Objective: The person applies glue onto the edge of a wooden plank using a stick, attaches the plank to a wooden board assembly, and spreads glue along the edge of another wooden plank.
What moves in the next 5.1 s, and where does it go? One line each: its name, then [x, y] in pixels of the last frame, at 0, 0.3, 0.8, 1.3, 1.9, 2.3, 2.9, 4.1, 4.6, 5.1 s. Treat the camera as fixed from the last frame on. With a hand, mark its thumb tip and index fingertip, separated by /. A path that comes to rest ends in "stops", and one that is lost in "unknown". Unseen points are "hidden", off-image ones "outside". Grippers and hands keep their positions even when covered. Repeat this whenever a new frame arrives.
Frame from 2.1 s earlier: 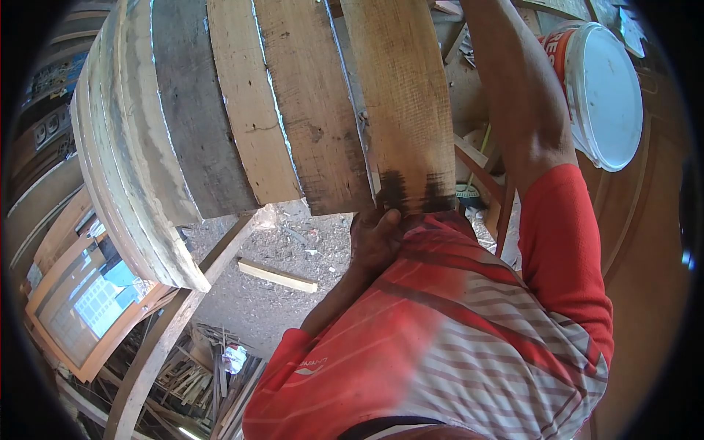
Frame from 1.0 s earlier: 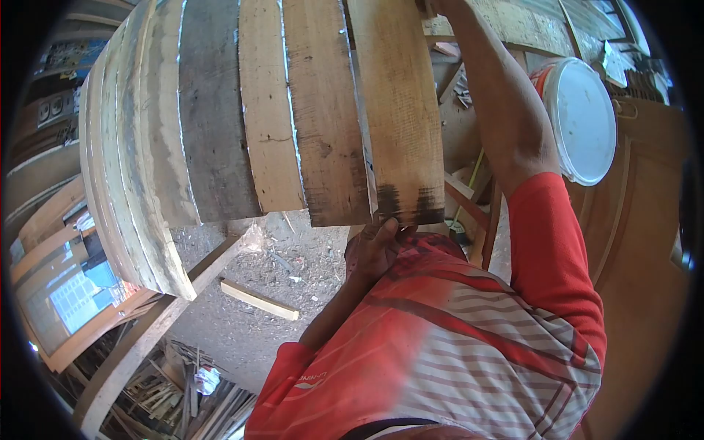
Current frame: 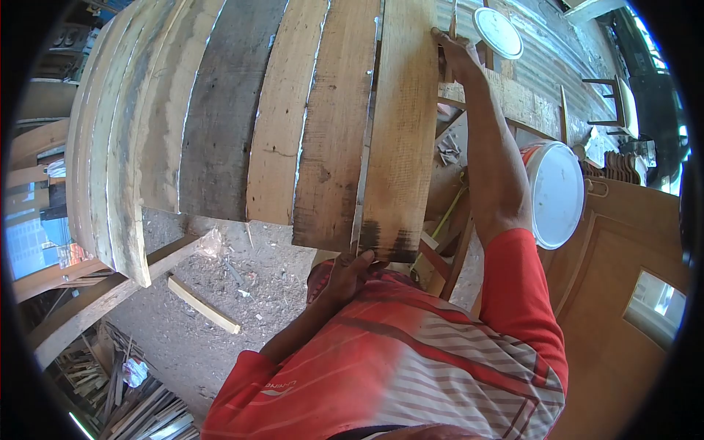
light wooden plank with a dark-stained end: [404, 121] [404, 121] [404, 115] [413, 115] [467, 342] outside [176, 414] [506, 109] [481, 76] [420, 109]
thin wooden glue stick: [453, 24] [452, 26] [452, 25] [459, 24] [500, 130] hidden [323, 364] [627, 49] outside [471, 19]
left hand: [367, 253]/[378, 244] [370, 254]/[380, 241] [371, 254]/[378, 242] [379, 261]/[385, 245] [373, 391]/[343, 338] outside outside/[132, 421] [417, 317]/[417, 265] [413, 249]/[398, 205] [397, 257]/[399, 251]

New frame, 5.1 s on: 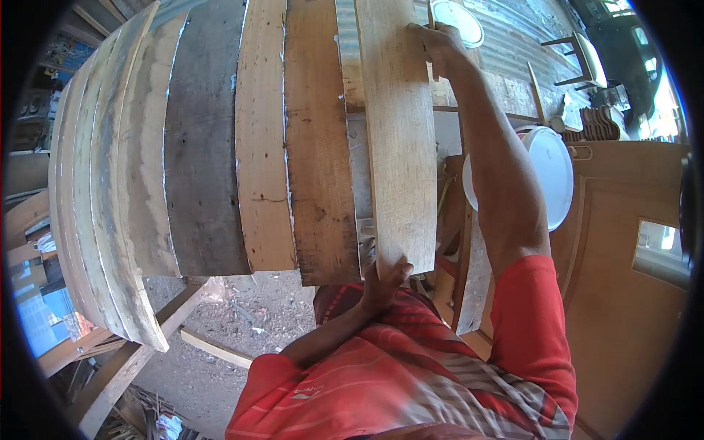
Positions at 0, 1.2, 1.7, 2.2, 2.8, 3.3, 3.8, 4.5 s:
light wooden plank with a dark-stained end: [398, 123] [382, 159] [384, 122] [381, 126] [380, 134] [377, 142] [379, 139] [434, 197]
thin wooden glue stick: [431, 19] hidden [412, 26] [409, 28] hidden hidden hidden [519, 144]
left hand: [405, 271]/[406, 265] [385, 294]/[389, 286] [389, 274]/[394, 272] [388, 279]/[390, 271] [389, 278]/[393, 270] [385, 285]/[388, 271] [388, 263]/[391, 260] [411, 292]/[409, 291]
right hand: [407, 27]/[414, 38] [391, 46]/[394, 57] [392, 33]/[396, 38] [389, 30]/[392, 33] [381, 64]/[380, 42] [377, 70]/[376, 38] [379, 51]/[383, 27] [520, 178]/[492, 146]

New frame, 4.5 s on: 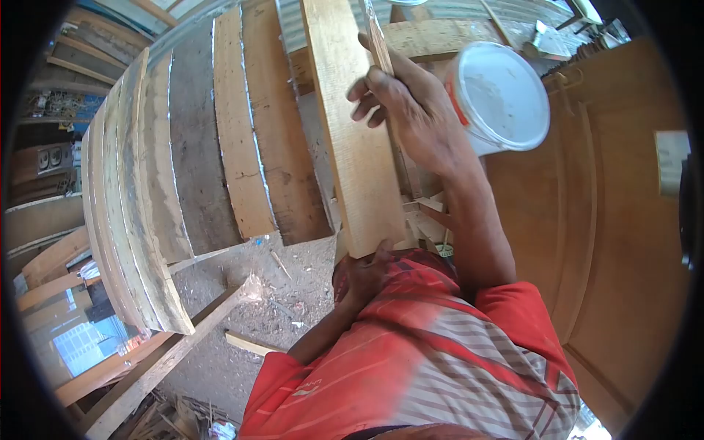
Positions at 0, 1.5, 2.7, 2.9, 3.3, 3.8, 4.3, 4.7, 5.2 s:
light wooden plank with a dark-stained end: [355, 132] [356, 148] [353, 158] [351, 162] [354, 177] [351, 183] [347, 262] [392, 278] [412, 234]
thin wooden glue stick: [380, 46] [512, 99] [575, 49] [578, 19] [515, 44] [421, 96] [391, 245] [444, 258] [577, 53]
white plastic bucket with a red label: [495, 99] [495, 99] [494, 80] [487, 30] [458, 31] [458, 38] stops
left hand: [387, 243]/[388, 243] [359, 295]/[342, 272] [361, 293]/[343, 271] [360, 294]/[346, 273] [360, 296]/[341, 271] [353, 300]/[341, 278] [321, 373]/[307, 354] [323, 365]/[316, 342] [318, 349]/[308, 330]
right hand: [381, 71]/[366, 62] [529, 103]/[528, 103] [554, 65]/[555, 82] [550, 27]/[545, 33] [501, 5]/[496, 18] [409, 117]/[415, 125] [369, 254]/[367, 252] [425, 270]/[421, 262] [595, 92]/[583, 65]

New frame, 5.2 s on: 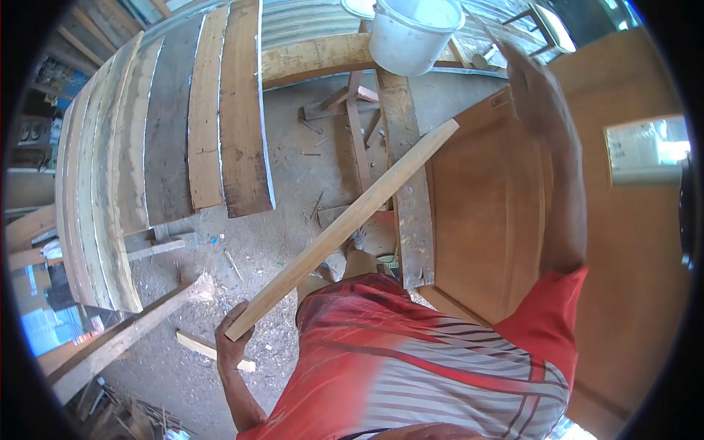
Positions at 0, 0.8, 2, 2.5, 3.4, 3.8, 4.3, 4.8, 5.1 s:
light wooden plank with a dark-stained end: [350, 220] [357, 239] [349, 225] [309, 253] [285, 283] [279, 291] [275, 298] stops
thin wooden glue stick: [492, 37] hidden [487, 72] [384, 244] [373, 256] [322, 280] [348, 269] [338, 279] [315, 298]
white plastic bucket with a red label: [414, 33] [402, 36] [396, 65] stops
left hand: [254, 328]/[245, 306] [271, 339]/[256, 321] [258, 329]/[244, 310] [244, 323]/[232, 307] [243, 331]/[235, 316] [243, 332]/[235, 319] [244, 332]/[236, 319] [246, 335]/[239, 322] [246, 335]/[239, 323]
right hand: [508, 67]/[500, 49] [413, 20]/[417, 18] [483, 59]/[475, 61] [398, 267]/[392, 247] [380, 281]/[383, 259] [342, 308]/[337, 288] [365, 294]/[359, 275] [356, 303]/[351, 284] [341, 316]/[334, 298]

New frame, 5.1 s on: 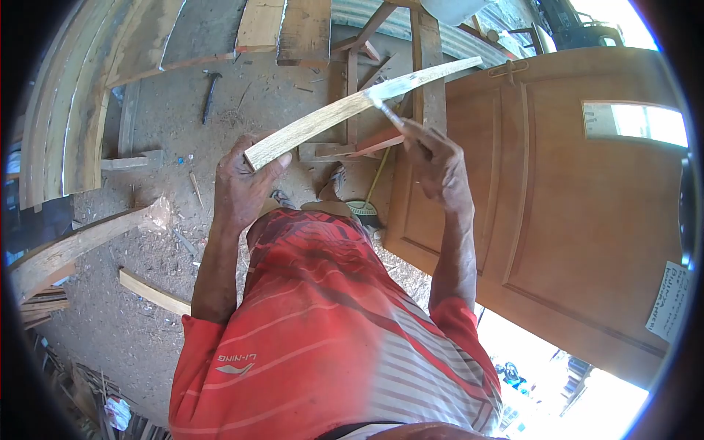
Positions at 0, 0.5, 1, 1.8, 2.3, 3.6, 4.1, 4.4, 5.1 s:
light wooden plank with a dark-stained end: [359, 102] [353, 102] [348, 104] [335, 99] [330, 95] [316, 102] [313, 98] [310, 95] [311, 93]
thin wooden glue stick: [391, 115] [359, 121] [329, 134] [304, 138] [294, 138] [275, 145] [278, 151] [259, 163] [264, 151]
left hand: [285, 157]/[278, 144] [284, 156]/[274, 140] [280, 156]/[274, 135] [275, 151]/[267, 128] [267, 148]/[264, 123] [262, 153]/[264, 120] [259, 152]/[262, 117] [259, 145]/[262, 110] [256, 145]/[260, 111]
right hand: [417, 136]/[413, 116] [384, 154]/[376, 131] [368, 163]/[358, 134] [342, 184]/[324, 147] [332, 179]/[321, 143] [300, 196]/[286, 158] [296, 204]/[284, 168] [287, 209]/[269, 176] [296, 199]/[278, 164]

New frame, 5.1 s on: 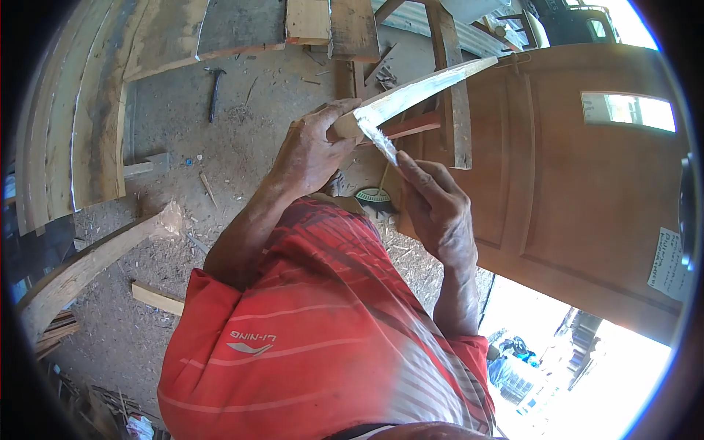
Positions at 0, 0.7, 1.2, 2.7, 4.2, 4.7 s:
thin wooden glue stick: [382, 144] [399, 129] [401, 135] [393, 143] [456, 86] [456, 84]
right hand: [411, 187]/[404, 157] [419, 172]/[418, 139] [422, 172]/[419, 145] [413, 184]/[412, 151] [469, 115]/[468, 100] [467, 111]/[464, 96]

